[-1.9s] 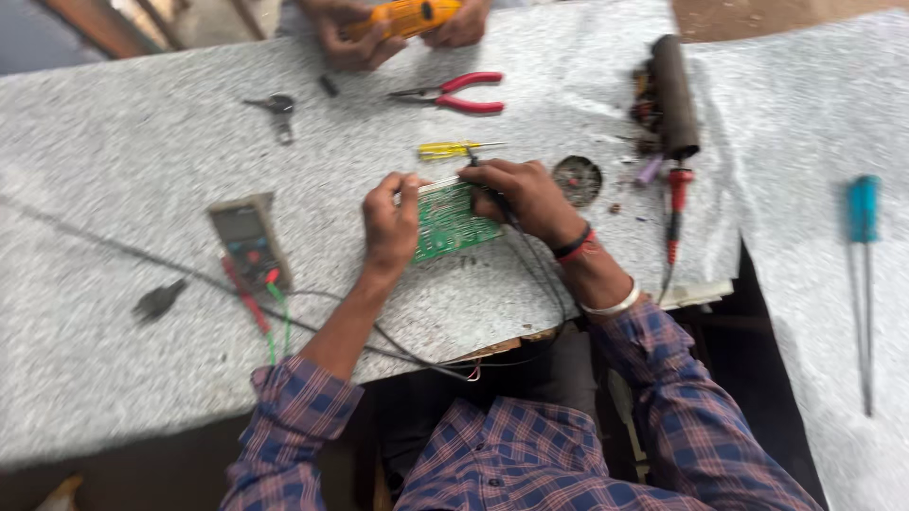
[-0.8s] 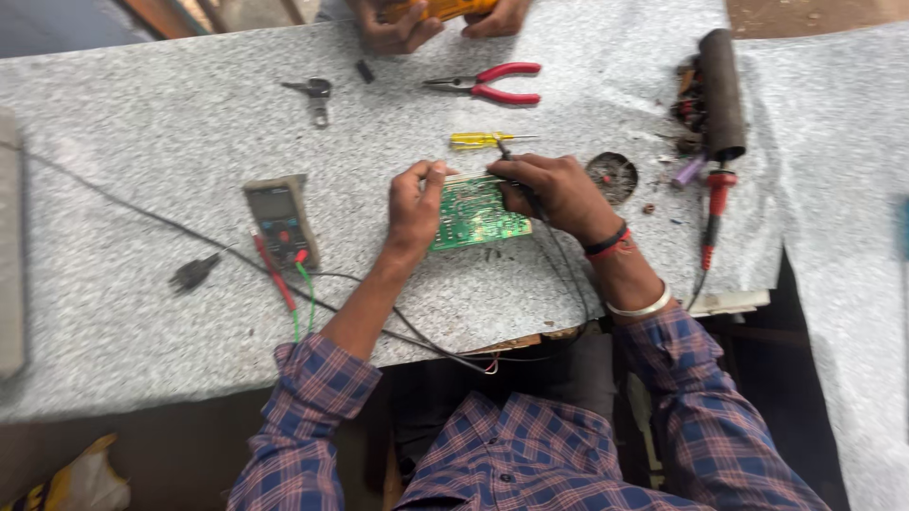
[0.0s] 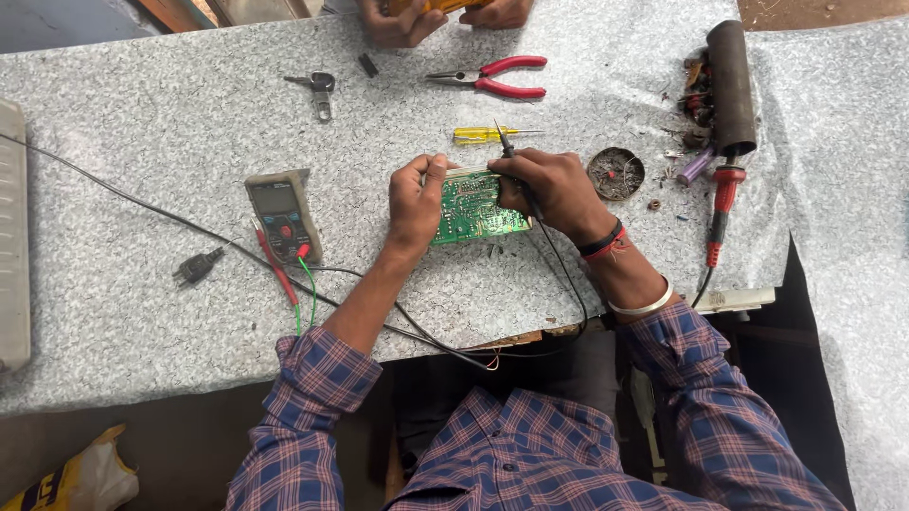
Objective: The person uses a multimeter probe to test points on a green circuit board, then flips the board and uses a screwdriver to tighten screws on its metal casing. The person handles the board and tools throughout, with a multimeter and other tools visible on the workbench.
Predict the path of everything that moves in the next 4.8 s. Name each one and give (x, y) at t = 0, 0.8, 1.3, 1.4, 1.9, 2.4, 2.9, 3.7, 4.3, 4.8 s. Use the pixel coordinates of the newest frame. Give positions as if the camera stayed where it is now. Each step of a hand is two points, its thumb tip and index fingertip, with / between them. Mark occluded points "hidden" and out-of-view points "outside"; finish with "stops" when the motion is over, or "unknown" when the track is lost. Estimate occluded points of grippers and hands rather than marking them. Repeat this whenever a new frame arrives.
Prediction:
green circuit board: (477, 207) (475, 209) (472, 211) (470, 212) (468, 214) (478, 212) (479, 217) (486, 223) (481, 226) (477, 219)
left hand: (442, 155)/(458, 172) (435, 158)/(451, 173) (433, 162)/(445, 176) (429, 163)/(441, 175) (431, 165)/(428, 168) (438, 165)/(442, 171) (443, 171)/(441, 179) (490, 205)/(471, 182) (492, 208)/(472, 184) (487, 201)/(464, 183)
right hand: (500, 191)/(491, 165) (499, 181)/(496, 168) (496, 174)/(496, 167) (492, 174)/(494, 166) (497, 168)/(497, 159) (497, 162)/(499, 161) (498, 163)/(502, 160) (492, 168)/(498, 166) (486, 195)/(488, 170) (492, 211)/(482, 172)

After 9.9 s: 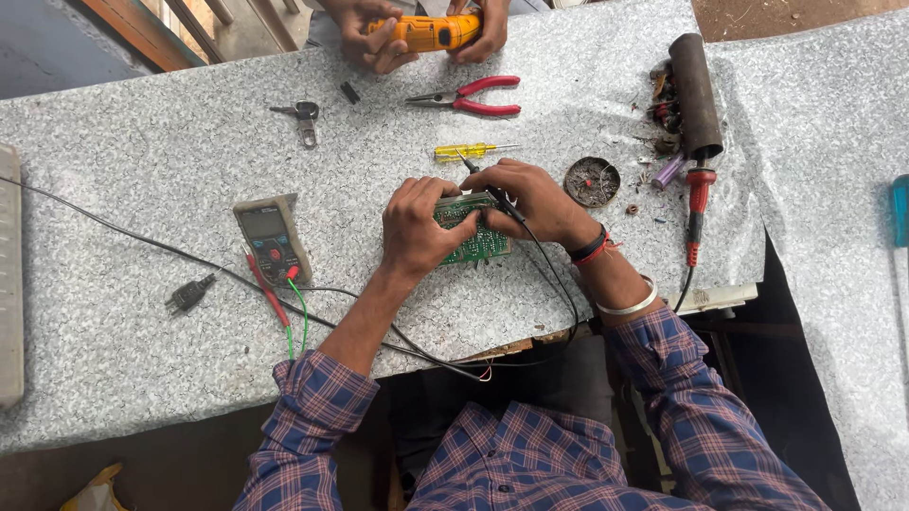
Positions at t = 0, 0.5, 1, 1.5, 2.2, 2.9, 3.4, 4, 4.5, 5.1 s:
black multimeter probe: (491, 187) (493, 187) (529, 143) (531, 136) (517, 140) (524, 137) (520, 163) (499, 196) stops
left hand: (473, 216)/(454, 196) (476, 215)/(457, 197) (475, 214)/(455, 201) (472, 214)/(453, 201) (474, 215)/(454, 202) (474, 214)/(453, 202) (485, 217)/(439, 158) (476, 228)/(417, 163) (466, 221)/(407, 159) (468, 218)/(411, 159)
right hand: (477, 223)/(467, 190) (479, 221)/(468, 184) (526, 150)/(500, 123) (553, 117)/(505, 117) (556, 118)/(497, 126) (562, 114)/(503, 122) (503, 175)/(484, 154) (475, 221)/(467, 208) (465, 226)/(457, 197) (470, 222)/(464, 196)

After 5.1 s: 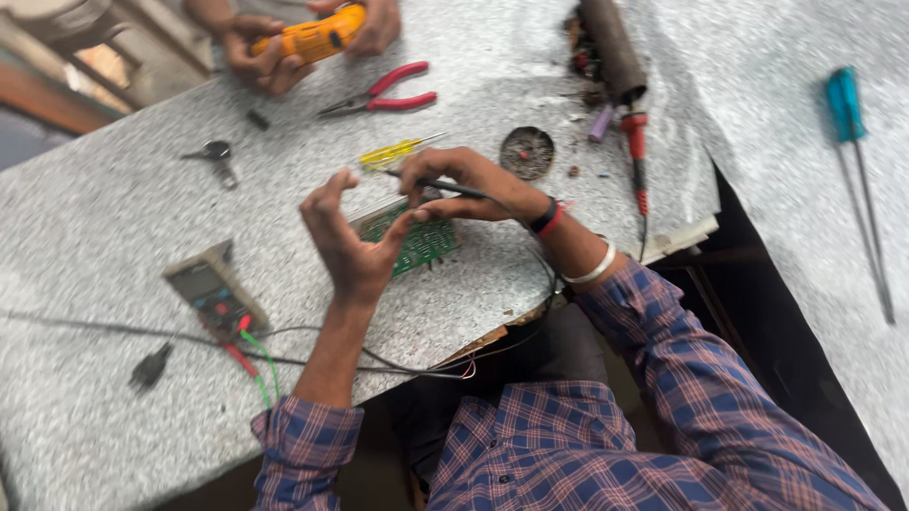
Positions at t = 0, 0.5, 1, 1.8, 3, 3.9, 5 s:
green circuit board: (409, 237) (420, 233) (421, 229) stops
left hand: (418, 216)/(343, 171) (433, 217)/(361, 164) (438, 214)/(366, 162) (441, 216)/(370, 160) (423, 202)/(387, 177) (435, 213)/(421, 187) (445, 217)/(430, 187)
right hand: (419, 221)/(407, 196) (437, 219)/(417, 190) (440, 217)/(423, 190) (439, 220)/(422, 193) (434, 211)/(423, 191) (437, 217)/(420, 191) (444, 213)/(430, 197)

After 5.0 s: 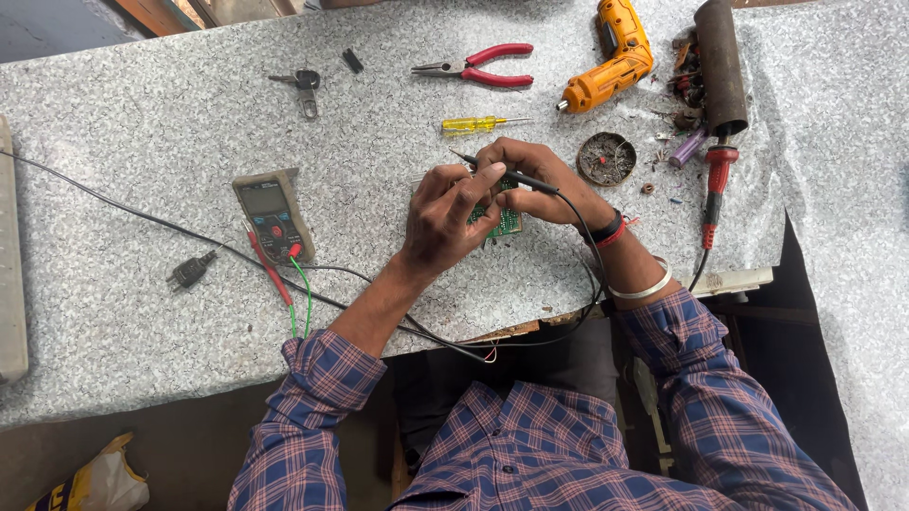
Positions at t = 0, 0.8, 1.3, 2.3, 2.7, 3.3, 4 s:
green circuit board: (480, 210) (480, 210) (481, 210) (482, 214) (488, 218) (490, 226) (488, 228)
black multimeter probe: (514, 175) (517, 178) (517, 179) (515, 152) (511, 163) stops
left hand: (498, 204)/(498, 169) (505, 203)/(502, 172) (511, 205)/(508, 171) (493, 185)/(475, 156) (491, 184)/(480, 177) (493, 189)/(485, 176) (485, 187)/(481, 180)
right hand: (504, 197)/(491, 180) (510, 201)/(495, 183) (510, 200)/(493, 183) (496, 181)/(496, 158) (495, 196)/(492, 171) (487, 194)/(489, 167) (485, 193)/(487, 169)

